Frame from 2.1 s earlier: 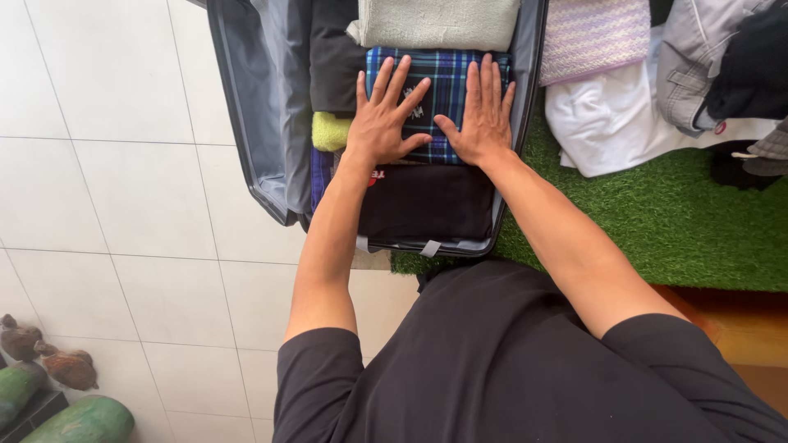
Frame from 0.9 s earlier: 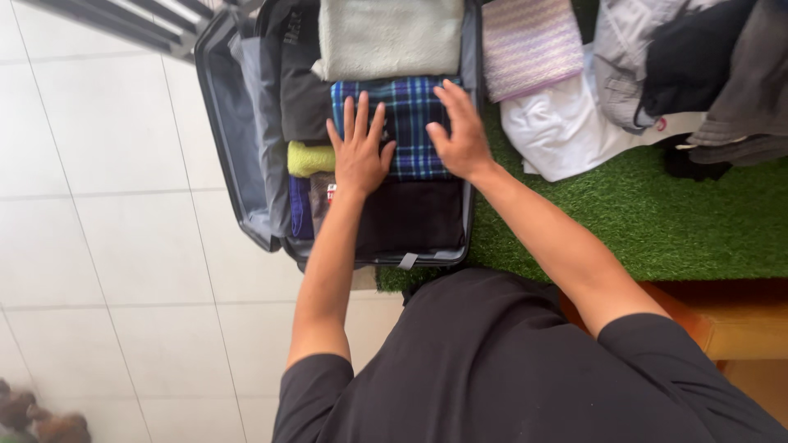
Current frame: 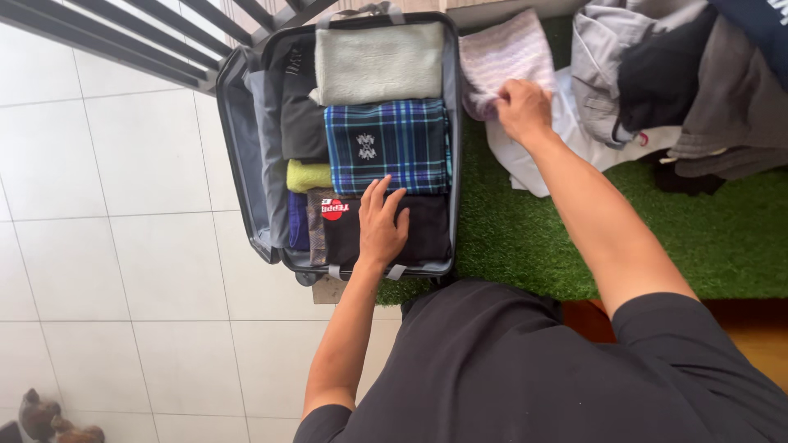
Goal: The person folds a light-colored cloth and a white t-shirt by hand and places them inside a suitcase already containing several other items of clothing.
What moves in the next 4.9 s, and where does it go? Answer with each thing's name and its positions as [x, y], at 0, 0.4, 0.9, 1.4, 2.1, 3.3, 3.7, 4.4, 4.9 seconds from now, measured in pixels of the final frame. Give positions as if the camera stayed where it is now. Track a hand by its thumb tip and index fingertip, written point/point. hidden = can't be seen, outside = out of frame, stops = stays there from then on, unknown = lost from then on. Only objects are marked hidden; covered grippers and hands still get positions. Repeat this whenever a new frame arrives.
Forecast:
lilac and white striped cloth: [505, 59] [498, 184] [571, 295] [752, 325] outside [734, 291] [735, 274] [759, 298] outside
left hand: [405, 211]/[402, 191] [467, 229]/[466, 205] [537, 292]/[556, 272] [693, 349]/[697, 317] [581, 276]/[591, 260] [495, 327]/[506, 286] [466, 313]/[476, 295] [434, 345]/[435, 345] [464, 299]/[468, 299]
right hand: [496, 99]/[501, 98] [467, 234]/[465, 231] [590, 278]/[586, 271] [776, 297]/[787, 287] outside outside outside outside outside

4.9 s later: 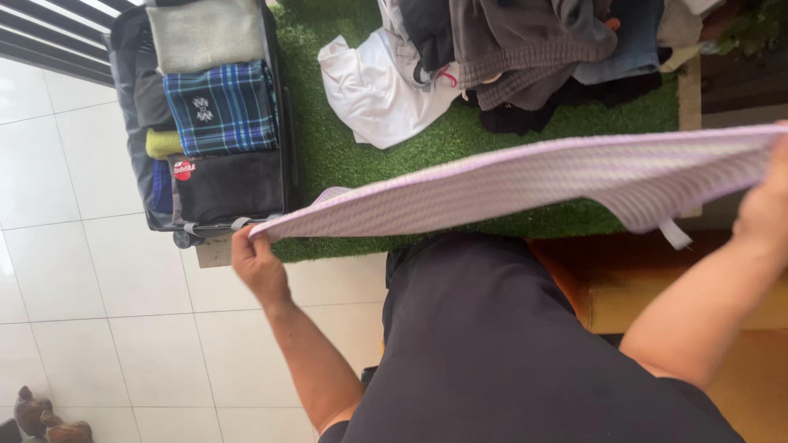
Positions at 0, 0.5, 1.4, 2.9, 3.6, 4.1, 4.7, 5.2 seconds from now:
lilac and white striped cloth: [517, 181] [476, 201] [460, 175] [464, 164] [447, 195] [394, 168] [421, 175] [422, 180]
left hand: [256, 226]/[262, 227] [397, 216]/[397, 222] [438, 178]/[440, 155] [462, 200]/[460, 163] [410, 194]/[416, 180] [286, 183]/[285, 172] [293, 180]/[300, 180] [289, 185]/[297, 186]
right hand: [782, 145]/[769, 135] [542, 191]/[544, 188] [471, 183]/[468, 187] [466, 184]/[459, 183] [483, 186]/[468, 171] [518, 132]/[513, 129] [556, 153]/[559, 146] [547, 140]/[546, 141]

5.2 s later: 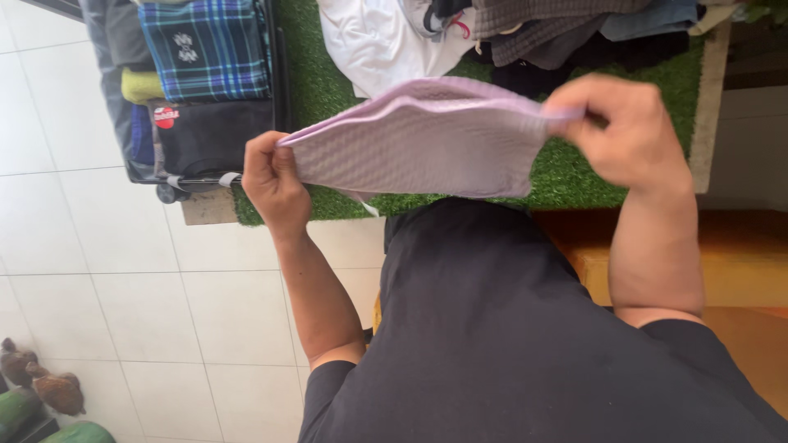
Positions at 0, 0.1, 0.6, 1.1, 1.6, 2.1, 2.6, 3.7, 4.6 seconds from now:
lilac and white striped cloth: [425, 139] [431, 132] [452, 105] [435, 123] [438, 132] [444, 141] [390, 150] [449, 139] [370, 54]
left hand: [282, 139]/[290, 142] [286, 140]/[293, 141] [292, 144]/[296, 141] [271, 143]/[275, 140] [432, 176]/[407, 120] [442, 159]/[438, 148] [285, 147]/[290, 153] [322, 160]/[320, 157] [228, 125]/[222, 121]
right hand: [564, 98]/[563, 99] [558, 113]/[560, 112] [596, 77]/[594, 74] [576, 91]/[591, 81] [476, 141]/[480, 132] [479, 156]/[482, 145] [518, 127]/[515, 118] [592, 106]/[604, 89] outside

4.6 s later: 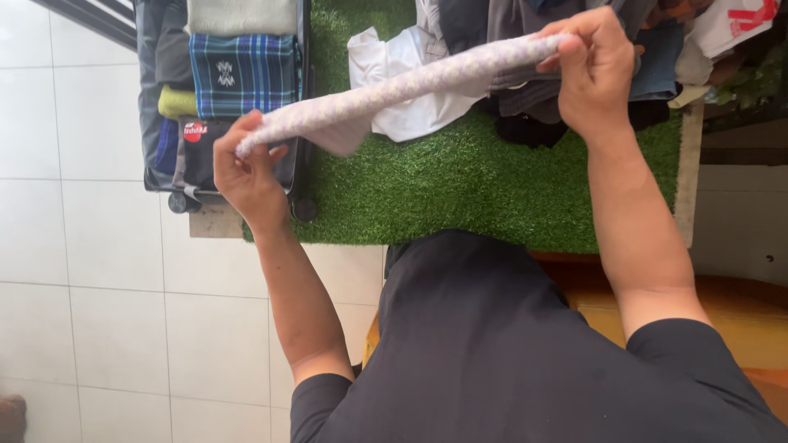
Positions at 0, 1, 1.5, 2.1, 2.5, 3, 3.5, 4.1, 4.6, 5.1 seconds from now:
lilac and white striped cloth: [400, 90] [418, 194] [419, 183] [416, 179] [416, 180] [416, 188] [415, 194] [417, 183] [424, 199] [429, 199]
left hand: [263, 136]/[258, 133] [357, 275]/[354, 270] [341, 209]/[344, 213] [339, 172]/[340, 179] [353, 176]/[334, 168] [417, 192]/[408, 168] [372, 213]/[355, 190] [373, 240]/[372, 216] [368, 251]/[371, 239] [360, 211]/[354, 206]
right hand: [567, 46]/[561, 41] [507, 234]/[502, 225] [498, 169]/[498, 173] [479, 133]/[486, 141] [467, 146]/[480, 128] [426, 196]/[423, 171] [466, 192]/[471, 164] [485, 213]/[477, 194] [504, 215]/[494, 206] [496, 184]/[499, 181]

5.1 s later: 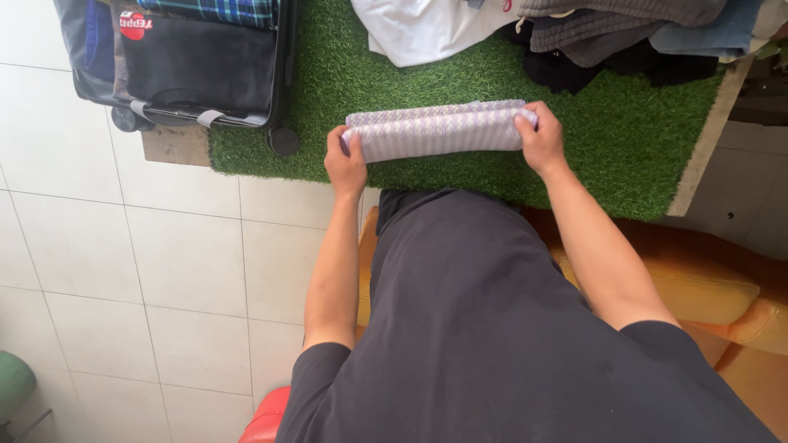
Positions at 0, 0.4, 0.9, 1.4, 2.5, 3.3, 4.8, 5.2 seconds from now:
lilac and white striped cloth: [437, 130] [434, 135] [433, 130] [435, 133] [443, 138] [478, 88] [488, 160] [483, 182]
left hand: [356, 136]/[348, 128] [353, 120]/[347, 119] [359, 126]/[341, 109] [436, 153]/[436, 120] [447, 139]/[437, 117] [466, 97]/[464, 85] [487, 184]/[480, 137] [478, 176]/[459, 129]
right hand: [514, 120]/[517, 117] [508, 110]/[515, 105] [511, 111]/[524, 96] [450, 157]/[444, 128] [458, 182]/[455, 169] [472, 127]/[464, 104] [494, 137]/[466, 121] [489, 155]/[462, 145]

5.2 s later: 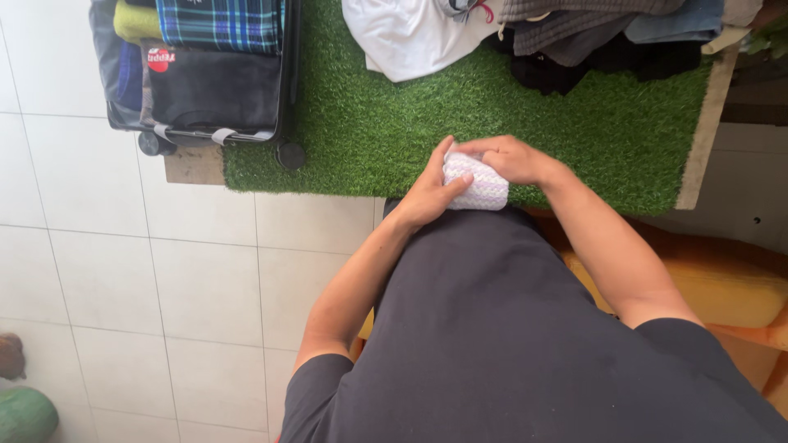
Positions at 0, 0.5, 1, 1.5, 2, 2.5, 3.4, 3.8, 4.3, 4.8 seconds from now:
lilac and white striped cloth: [478, 183] [474, 180] [439, 154] [385, 143] [293, 151] [206, 84] outside outside outside outside
left hand: [471, 176]/[451, 136] [463, 205]/[460, 152] [423, 146]/[402, 133] [400, 173]/[373, 137] [289, 177]/[285, 146] [196, 111]/[174, 65] outside outside outside outside
right hand: [481, 158]/[455, 151] [480, 157]/[464, 167] [459, 157]/[446, 139] [403, 145]/[399, 126] [307, 159]/[305, 131] [236, 103]/[243, 76] outside outside outside outside

